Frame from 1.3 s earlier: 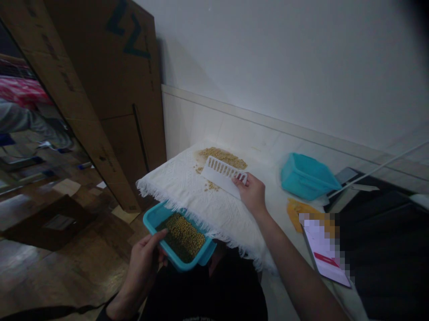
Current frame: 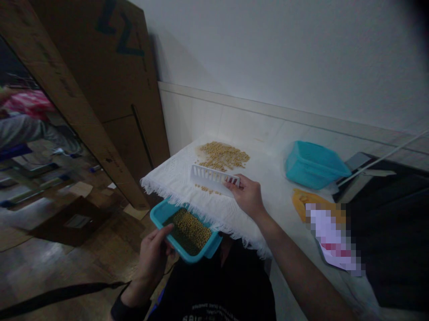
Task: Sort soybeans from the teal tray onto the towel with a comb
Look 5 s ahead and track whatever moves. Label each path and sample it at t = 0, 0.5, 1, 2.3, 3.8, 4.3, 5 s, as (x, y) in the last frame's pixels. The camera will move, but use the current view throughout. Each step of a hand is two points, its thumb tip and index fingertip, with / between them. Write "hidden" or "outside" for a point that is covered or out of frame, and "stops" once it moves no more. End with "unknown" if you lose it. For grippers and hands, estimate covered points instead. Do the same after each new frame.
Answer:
white slotted plastic comb: (214, 179) (214, 180) (238, 179) (236, 203) (231, 198) (232, 198) (229, 204)
left hand: (173, 225)/(170, 240) (173, 225)/(170, 243) (174, 225)/(170, 244) (179, 228)/(176, 249) (177, 227)/(173, 247) (176, 227)/(172, 246) (173, 225)/(170, 245)
right hand: (225, 182)/(227, 184) (225, 183)/(227, 185) (249, 185)/(251, 185) (249, 209)/(248, 208) (244, 205)/(245, 203) (244, 206)/(246, 205) (241, 208)/(242, 206)

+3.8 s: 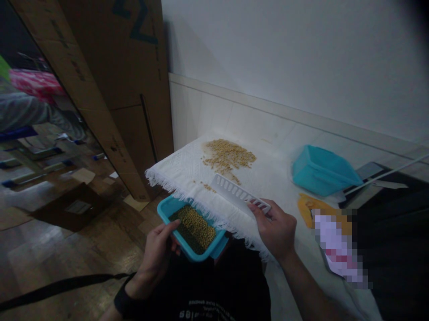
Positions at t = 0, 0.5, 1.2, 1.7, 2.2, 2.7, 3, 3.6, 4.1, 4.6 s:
teal plastic tray with soybeans: (192, 227) (191, 227) (189, 225) (187, 223) (185, 222) (183, 221) (182, 220) (179, 220) stops
white slotted plastic comb: (239, 196) (239, 197) (236, 202) (237, 194) (228, 189) (222, 193) (219, 197) (222, 182) (209, 182) (225, 183)
left hand: (180, 221)/(175, 240) (180, 220)/(175, 239) (177, 219)/(173, 238) (175, 218)/(171, 237) (173, 217)/(169, 235) (171, 216)/(167, 233) (169, 215)/(166, 233) (168, 214)/(164, 231) stops
right hand: (251, 204)/(252, 202) (253, 205)/(253, 205) (249, 208)/(249, 206) (250, 204)/(252, 202) (240, 198)/(241, 197) (234, 201)/(235, 200) (233, 205)/(234, 203) (231, 192)/(234, 195) (219, 189)/(220, 191) (236, 191)/(238, 191)

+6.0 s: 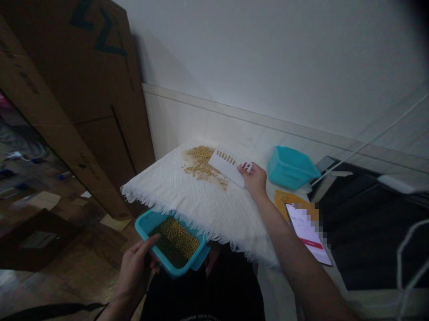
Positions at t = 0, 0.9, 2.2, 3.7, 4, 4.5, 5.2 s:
teal plastic tray with soybeans: (172, 242) (173, 242) (173, 242) (180, 245) (190, 251) (194, 254) (194, 255)
white slotted plastic comb: (229, 166) (228, 168) (216, 178) (249, 195) (245, 203) (243, 207) (242, 209)
left hand: (159, 234)/(155, 254) (161, 235)/(156, 255) (162, 235)/(156, 256) (167, 239)/(162, 261) (177, 242)/(172, 266) (180, 244)/(175, 266) (180, 245)/(175, 267)
right hand: (239, 167)/(241, 169) (236, 170)/(239, 173) (226, 179)/(229, 180) (260, 201)/(261, 200) (257, 212)/(257, 211) (255, 215)/(254, 213) (257, 216)/(255, 215)

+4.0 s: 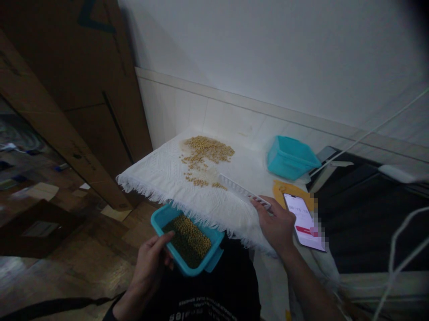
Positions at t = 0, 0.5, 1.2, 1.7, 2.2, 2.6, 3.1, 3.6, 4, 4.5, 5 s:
white slotted plastic comb: (242, 192) (240, 196) (239, 197) (253, 212) (251, 213) (247, 214) (241, 222) (249, 205) (246, 206) (246, 204) (240, 206)
right hand: (254, 200)/(254, 200) (252, 203)/(251, 202) (253, 205)/(252, 203) (265, 222)/(266, 220) (265, 224)/(264, 222) (260, 223)/(259, 221) (254, 229)/(250, 225) (261, 217)/(264, 214) (260, 217)/(262, 214) (260, 214)/(262, 212) (253, 212)/(253, 211)

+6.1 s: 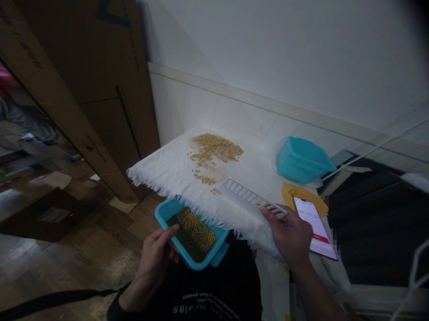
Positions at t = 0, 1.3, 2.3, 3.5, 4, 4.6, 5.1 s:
white slotted plastic comb: (251, 200) (235, 208) (239, 190) (230, 196) (241, 187) stops
right hand: (264, 208)/(265, 206) (250, 214)/(249, 213) (252, 198)/(254, 198) (243, 202)/(243, 201) (254, 195)/(256, 193) (251, 196)/(253, 196) (254, 198)/(256, 197)

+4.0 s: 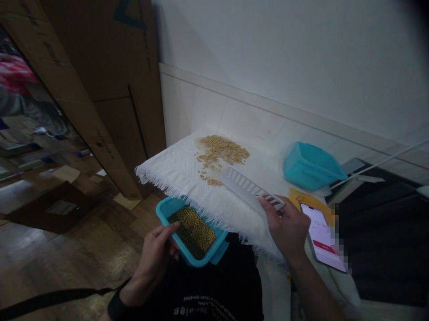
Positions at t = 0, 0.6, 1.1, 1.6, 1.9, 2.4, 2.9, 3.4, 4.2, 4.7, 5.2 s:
white slotted plastic comb: (249, 190) (247, 192) (247, 192) (247, 194) (244, 195) (237, 194) (231, 203) (240, 189) (244, 193) (236, 187) (226, 189)
right hand: (263, 199)/(264, 197) (259, 200)/(261, 200) (262, 202)/(263, 201) (260, 203)/(262, 202) (258, 205)/(259, 203) (250, 202)/(251, 202) (246, 209)/(246, 209) (253, 197)/(254, 196) (257, 202)/(259, 203) (247, 197)/(249, 198) (238, 197)/(239, 198)

